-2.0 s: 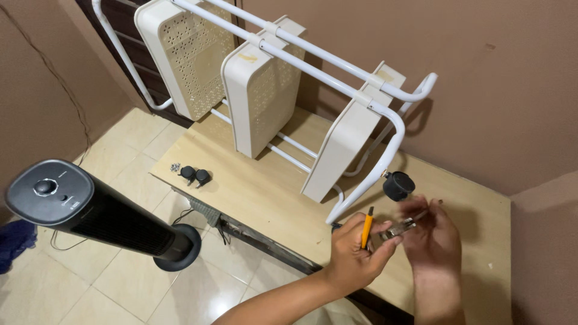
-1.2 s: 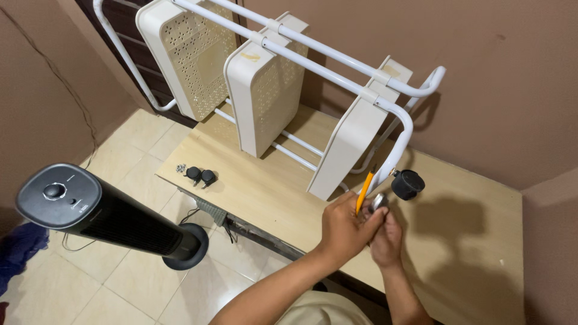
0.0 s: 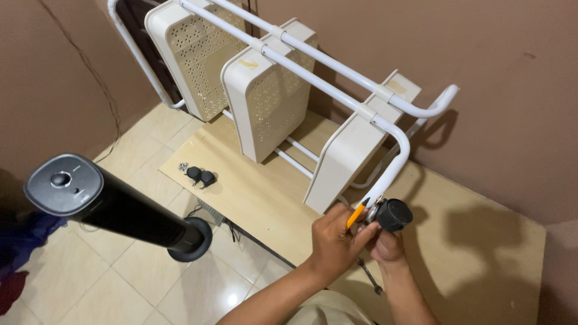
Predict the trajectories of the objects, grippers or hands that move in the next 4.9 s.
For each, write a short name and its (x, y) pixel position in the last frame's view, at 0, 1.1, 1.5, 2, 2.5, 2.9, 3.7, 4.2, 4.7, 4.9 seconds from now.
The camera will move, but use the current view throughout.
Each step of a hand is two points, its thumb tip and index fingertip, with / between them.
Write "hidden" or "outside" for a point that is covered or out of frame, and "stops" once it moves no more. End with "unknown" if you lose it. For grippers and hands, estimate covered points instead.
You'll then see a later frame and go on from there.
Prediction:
orange and white screwdriver: (355, 218) (355, 217) (354, 196) (357, 197) (358, 188) (372, 189) (381, 187) (379, 186) (382, 189) (383, 190)
metal adjustable wrench: (372, 214) (370, 235) (371, 239) (372, 247) (371, 243) (378, 234) hidden hidden hidden hidden
black caster wheel: (394, 215) (394, 215) (394, 215) (394, 215) (394, 215) (402, 204) (402, 201) (402, 203) (403, 206) (403, 207)
left hand: (377, 225)/(365, 212) (381, 220)/(367, 203) (368, 209)/(375, 173) (370, 215)/(388, 182) (372, 211)/(389, 181) (391, 205)/(395, 173) (392, 201)/(399, 179) (389, 201)/(398, 179) (387, 203)/(400, 182) (389, 206)/(401, 183)
right hand: (378, 220)/(372, 207) (358, 240)/(360, 232) (355, 237)/(358, 228) (357, 245)/(356, 239) (374, 246)/(368, 233) (365, 241)/(364, 230) (372, 241)/(367, 231) (368, 219)/(366, 209) (375, 198)/(373, 190) (375, 199)/(373, 191)

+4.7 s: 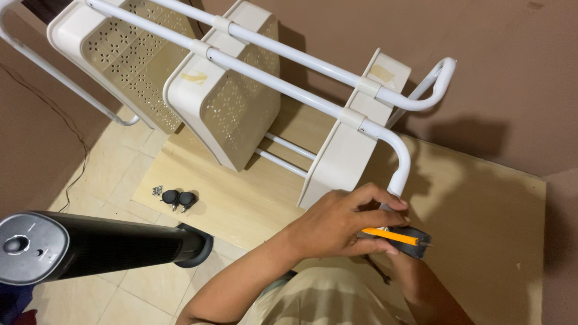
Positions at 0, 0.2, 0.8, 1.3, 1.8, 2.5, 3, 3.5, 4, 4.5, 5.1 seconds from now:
orange and white screwdriver: (381, 234) (383, 234) (379, 239) (351, 229) (351, 243) (317, 281) (308, 301) (369, 261) (367, 293) (375, 320) hidden
metal adjustable wrench: hidden hidden hidden (383, 229) (383, 220) (395, 204) (397, 197) (395, 190) (396, 192) (402, 202) hidden
left hand: (389, 254)/(402, 224) (393, 256)/(404, 224) (397, 266)/(406, 223) (314, 256)/(333, 229) (306, 262)/(333, 231) (375, 281)/(364, 232) (359, 294)/(361, 241) (326, 321)/(328, 270) outside/(325, 315) outside outside
right hand: (373, 207)/(370, 195) (374, 208)/(369, 196) (383, 203)/(376, 193) (382, 203)/(374, 193) (376, 209)/(372, 193) (390, 206)/(386, 184) (391, 191)/(386, 181) (397, 187)/(388, 181) (386, 193)/(386, 182) (382, 205)/(383, 181) (383, 211)/(381, 182)

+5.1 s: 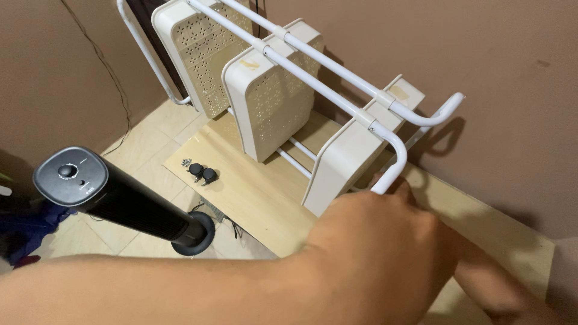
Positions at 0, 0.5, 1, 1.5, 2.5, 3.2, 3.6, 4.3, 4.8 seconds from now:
orange and white screwdriver: hidden hidden hidden hidden (358, 225) (340, 240) (326, 251) (353, 222) (345, 222)
metal adjustable wrench: hidden hidden hidden hidden (392, 192) (402, 187) stops
left hand: (401, 274)/(402, 262) (439, 270)/(434, 240) (431, 255)/(432, 226) (383, 262)/(395, 252) (330, 275)/(327, 271) (320, 289)/(318, 273) (302, 292)/(303, 270) (327, 255)/(323, 257) (321, 260)/(320, 260)
right hand: (375, 202)/(377, 178) (378, 207)/(377, 186) (385, 214)/(380, 197) (380, 201)/(369, 192) (380, 196)/(383, 183) (397, 203)/(399, 182) (398, 203)/(412, 181) (396, 203)/(398, 182) (397, 202)/(407, 184)

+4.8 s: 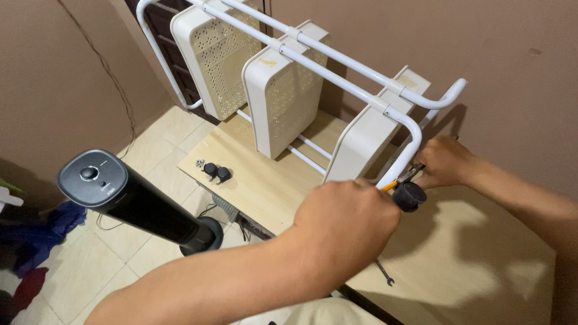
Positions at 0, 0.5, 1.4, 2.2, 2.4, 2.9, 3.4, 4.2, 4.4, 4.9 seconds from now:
orange and white screwdriver: (387, 188) (371, 205) (358, 213) (353, 224) (353, 225) (349, 225) (354, 222) (326, 239) (328, 232) (336, 220)
metal adjustable wrench: (419, 168) (422, 165) (430, 162) (433, 154) (433, 156) (434, 158) (442, 157) (458, 184) (434, 203) (386, 233)
left hand: (367, 223)/(366, 225) (353, 240)/(351, 228) (344, 245)/(344, 225) (340, 249)/(341, 230) (340, 249)/(340, 229) (335, 252)/(338, 228) (337, 246)/(340, 218) (310, 263)/(308, 239) (313, 256)/(313, 232) (333, 246)/(336, 225)
right hand: (412, 185)/(420, 168) (429, 163)/(434, 165) (435, 160)/(428, 155) (434, 145)/(438, 153) (429, 145)/(446, 154) (439, 146)/(444, 154) (445, 139)/(461, 142) (446, 194)/(450, 186) (415, 210)/(418, 219) (381, 240)/(377, 232)

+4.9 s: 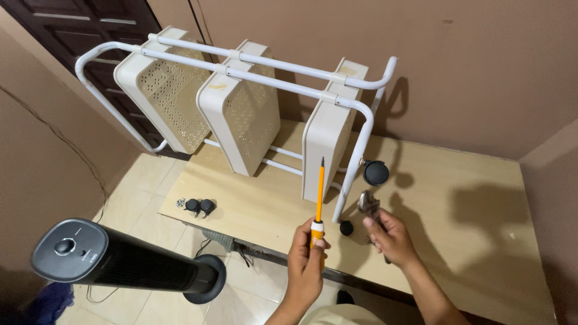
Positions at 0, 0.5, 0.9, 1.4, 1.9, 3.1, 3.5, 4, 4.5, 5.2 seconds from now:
orange and white screwdriver: (319, 215) (364, 223) (411, 208) (404, 206) (379, 225) (341, 200) (337, 192) (340, 189) (355, 188) (341, 170)
metal adjustable wrench: (371, 214) (391, 236) (439, 233) (426, 236) (397, 260) (381, 241) (367, 205) (362, 207) (380, 218) (376, 166)
left hand: (322, 239)/(320, 220) (377, 245)/(365, 226) (376, 190)/(344, 158) (376, 183)/(377, 161) (364, 174)/(365, 162) (345, 214)/(355, 206) (342, 204)/(348, 192) (353, 201)/(351, 192) (364, 207)/(369, 192) (361, 184)/(352, 166)
right hand: (368, 222)/(362, 216) (379, 267)/(368, 240) (420, 247)/(418, 228) (412, 243)/(405, 227) (379, 258)/(374, 249) (369, 251)/(365, 234) (370, 216)/(364, 209) (357, 215)/(358, 206) (393, 218)/(375, 224) (378, 168)/(368, 166)

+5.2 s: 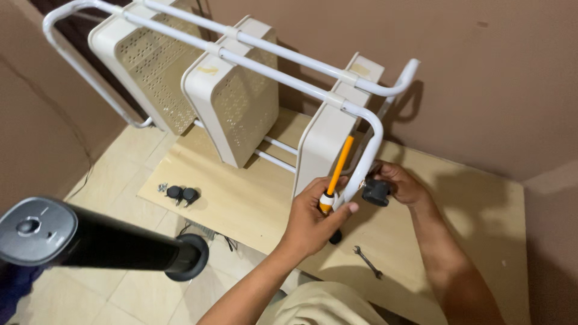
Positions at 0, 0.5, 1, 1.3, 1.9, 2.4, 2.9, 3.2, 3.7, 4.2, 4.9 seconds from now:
orange and white screwdriver: (332, 186) (342, 182) (335, 180) (335, 179) (335, 180) (330, 182) (330, 183) (330, 185) (335, 198) (334, 206) (342, 208)
metal adjustable wrench: (373, 174) (370, 179) (370, 179) (372, 178) (370, 181) (367, 184) (367, 184) (369, 180) (369, 178) (372, 167) (363, 177)
left hand: (353, 207)/(346, 183) (370, 204)/(354, 181) (350, 190)/(351, 184) (352, 190)/(353, 183) (350, 193)/(351, 186) (346, 194)/(349, 184) (347, 194)/(347, 184) (347, 195)/(347, 184) (347, 206)/(339, 181) (318, 248)/(324, 209) (328, 251)/(321, 216)
right hand: (375, 178)/(365, 173) (365, 184)/(350, 174) (359, 184)/(353, 172) (369, 187)/(360, 170) (359, 179)/(351, 171) (354, 190)/(345, 183) (357, 193)/(347, 185) (365, 183)/(354, 175) (369, 182)/(357, 175) (375, 178)/(359, 165) (365, 179)/(352, 168)

